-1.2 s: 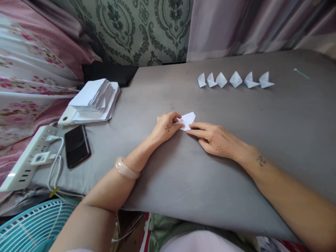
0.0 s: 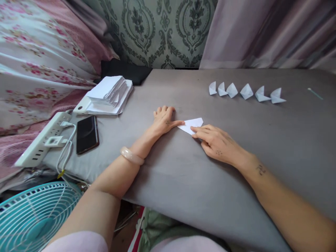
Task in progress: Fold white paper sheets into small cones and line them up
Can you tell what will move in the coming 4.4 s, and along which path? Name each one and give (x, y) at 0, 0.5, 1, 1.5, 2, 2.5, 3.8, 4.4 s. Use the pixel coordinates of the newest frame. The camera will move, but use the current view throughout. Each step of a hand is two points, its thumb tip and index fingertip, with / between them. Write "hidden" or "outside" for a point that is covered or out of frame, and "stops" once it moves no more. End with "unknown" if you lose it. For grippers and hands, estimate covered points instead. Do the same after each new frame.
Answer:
left hand: (185, 124)/(176, 113) (187, 141)/(189, 138) (184, 135)/(184, 134) (187, 126)/(187, 121) (187, 122)/(187, 121) (186, 120)/(187, 121) (189, 125)/(190, 122) (189, 124)/(189, 121)
right hand: (204, 140)/(192, 140) (201, 141)/(191, 137) (195, 140)/(192, 140) (190, 133)/(193, 130) (191, 133)/(196, 120) stops

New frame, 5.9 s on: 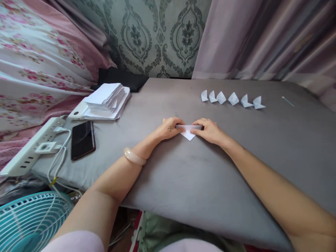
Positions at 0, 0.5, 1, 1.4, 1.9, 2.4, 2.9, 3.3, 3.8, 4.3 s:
folded white paper sheet: (188, 131) (189, 131) (189, 131) (189, 129) (191, 129) (188, 131) (190, 129) (193, 124) (192, 129) (191, 127)
left hand: (184, 129)/(185, 128) (183, 129)/(184, 130) (175, 131)/(182, 135) (180, 141)/(182, 139) (182, 135)/(183, 134) (182, 127)/(182, 125) (184, 122)/(184, 123) (187, 124)/(184, 124) (185, 130)/(181, 132) (183, 130)/(181, 131)
right hand: (192, 131)/(191, 128) (193, 130)/(191, 131) (202, 132)/(192, 133) (194, 138)/(188, 131) (191, 136)/(188, 131) (194, 130)/(193, 125) (196, 128)/(195, 118) (200, 124)/(197, 124) (200, 130)/(199, 133) (199, 131)/(200, 133)

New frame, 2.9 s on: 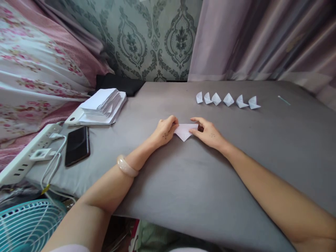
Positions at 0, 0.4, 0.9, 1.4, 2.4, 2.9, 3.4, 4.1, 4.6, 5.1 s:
folded white paper sheet: (184, 131) (186, 126) (186, 131) (186, 130) (185, 130) (185, 130) (188, 130) (185, 130) (187, 128) (190, 120)
left hand: (177, 125)/(178, 125) (180, 126)/(177, 127) (179, 133)/(176, 134) (177, 133)/(175, 133) (176, 130)/(170, 137) (176, 132)/(172, 134) (181, 137)/(184, 138) (176, 141)/(176, 144) (180, 132)/(178, 133) (183, 124)/(183, 130)
right hand: (191, 130)/(189, 120) (194, 126)/(191, 126) (194, 132)/(194, 135) (194, 133)/(195, 135) (194, 131)/(199, 137) (194, 131)/(201, 137) (196, 132)/(191, 130) (190, 141)/(192, 135) (201, 133)/(197, 130) (197, 120)/(193, 122)

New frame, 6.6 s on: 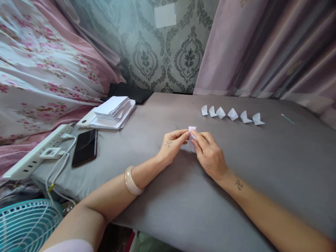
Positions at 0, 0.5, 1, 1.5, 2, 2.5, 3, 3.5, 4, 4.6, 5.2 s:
folded white paper sheet: (192, 134) (192, 135) (192, 135) (191, 139) (191, 144) (191, 144) (193, 144) (193, 147) (191, 147) (188, 144) (187, 149)
left hand: (191, 133)/(193, 131) (191, 133)/(192, 131) (192, 133)/(193, 131) (193, 134)/(196, 133) (193, 135)/(196, 134) (194, 135)/(197, 134) (195, 137)/(197, 136) (191, 131)/(191, 133) (191, 132)/(191, 133) (186, 130)/(185, 131) (188, 133)/(187, 135)
right hand: (195, 142)/(191, 130) (194, 140)/(190, 130) (194, 139)/(189, 130) (192, 133)/(191, 132) (192, 133)/(191, 134) (193, 133)/(191, 131) (193, 132)/(191, 133) (191, 133)/(189, 135) (191, 132)/(188, 133) (183, 138)/(186, 132) (185, 135)/(186, 135)

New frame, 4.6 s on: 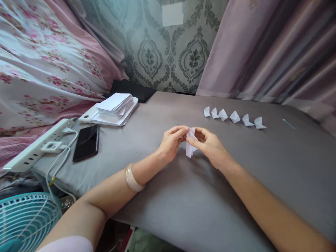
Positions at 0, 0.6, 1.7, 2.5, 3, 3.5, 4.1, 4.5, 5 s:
folded white paper sheet: (191, 144) (190, 149) (189, 150) (188, 146) (189, 148) (189, 149) (187, 141) (194, 137) (193, 139)
left hand: (189, 130)/(189, 131) (192, 133)/(190, 136) (190, 135)/(189, 136) (192, 131)/(190, 134) (193, 133)/(190, 137) (193, 134)/(190, 138) (187, 130)/(181, 135) (191, 136)/(187, 143) (192, 128)/(191, 130)
right hand: (186, 138)/(189, 132) (189, 135)/(189, 135) (192, 139)/(188, 134) (198, 133)/(192, 135) (190, 136)/(190, 139) (189, 137)/(189, 141) (195, 144)/(187, 132) (192, 139)/(190, 141) (191, 138)/(193, 145)

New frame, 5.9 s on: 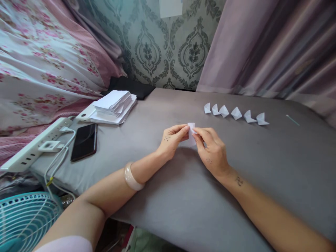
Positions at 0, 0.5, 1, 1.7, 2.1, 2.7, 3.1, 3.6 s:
folded white paper sheet: (192, 131) (191, 137) (190, 139) (190, 140) (191, 143) stops
left hand: (191, 127)/(191, 127) (192, 130)/(192, 127) (192, 131)/(192, 127) (193, 132)/(194, 127) (195, 133)/(195, 128) stops
right hand: (197, 136)/(193, 130) (197, 137)/(191, 127) (196, 138)/(191, 126) (195, 133)/(191, 127) (194, 130)/(194, 130) stops

